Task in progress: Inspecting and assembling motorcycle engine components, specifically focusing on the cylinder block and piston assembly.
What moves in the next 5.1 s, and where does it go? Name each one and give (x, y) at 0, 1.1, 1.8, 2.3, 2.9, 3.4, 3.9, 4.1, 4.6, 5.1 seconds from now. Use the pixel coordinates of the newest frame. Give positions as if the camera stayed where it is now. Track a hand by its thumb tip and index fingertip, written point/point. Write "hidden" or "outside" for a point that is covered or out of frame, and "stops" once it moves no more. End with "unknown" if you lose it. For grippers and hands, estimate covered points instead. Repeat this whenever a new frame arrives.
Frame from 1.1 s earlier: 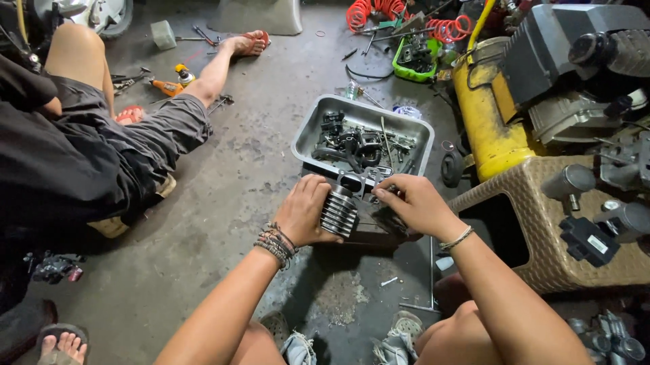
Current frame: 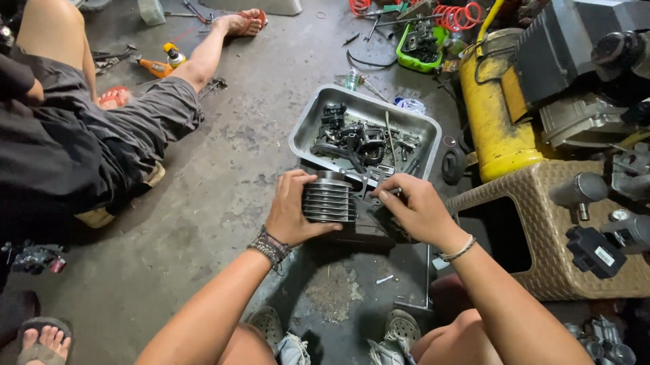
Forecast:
finned metal cylinder block: (328, 199) (333, 204) (333, 203) (335, 208) (337, 210) (332, 201) (332, 206) (334, 206) (338, 210) (334, 202)
left hand: (338, 227)/(315, 176) (343, 234)/(326, 178) (343, 233)/(325, 178) (344, 235)/(329, 180) (346, 236)/(330, 183) (341, 229)/(323, 176) (340, 234)/(325, 179) (343, 233)/(327, 180) (343, 233)/(332, 182) (342, 231)/(327, 179)
right hand: (382, 192)/(378, 192) (358, 203)/(353, 200) (362, 198)/(361, 196) (360, 203)/(369, 201) (359, 205)/(356, 203) (373, 200)/(375, 200) (353, 207)/(345, 204) (357, 208)/(353, 205) (376, 206)/(379, 206) (359, 205)/(357, 202)

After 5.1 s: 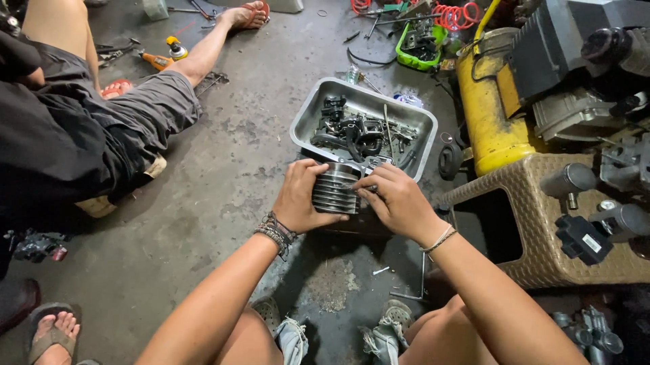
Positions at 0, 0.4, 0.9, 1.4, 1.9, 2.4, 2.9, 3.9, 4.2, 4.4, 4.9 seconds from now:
left hand: (342, 217)/(329, 166) (344, 220)/(332, 167) (340, 220)/(332, 167) (344, 223)/(336, 172) (335, 220)/(322, 169) (337, 216)/(320, 165) (339, 218)/(327, 167) (343, 223)/(333, 171) (342, 218)/(332, 169) (341, 216)/(329, 166) (337, 209)/(316, 161)
right hand: (360, 189)/(358, 187) (365, 190)/(368, 190) (355, 185)/(350, 184) (377, 192)/(381, 193) (365, 189)/(361, 185) (355, 191)/(356, 190) (361, 190)/(365, 188) (372, 190)/(379, 191) (359, 190)/(357, 188) (351, 195)/(348, 193) (362, 190)/(358, 187)

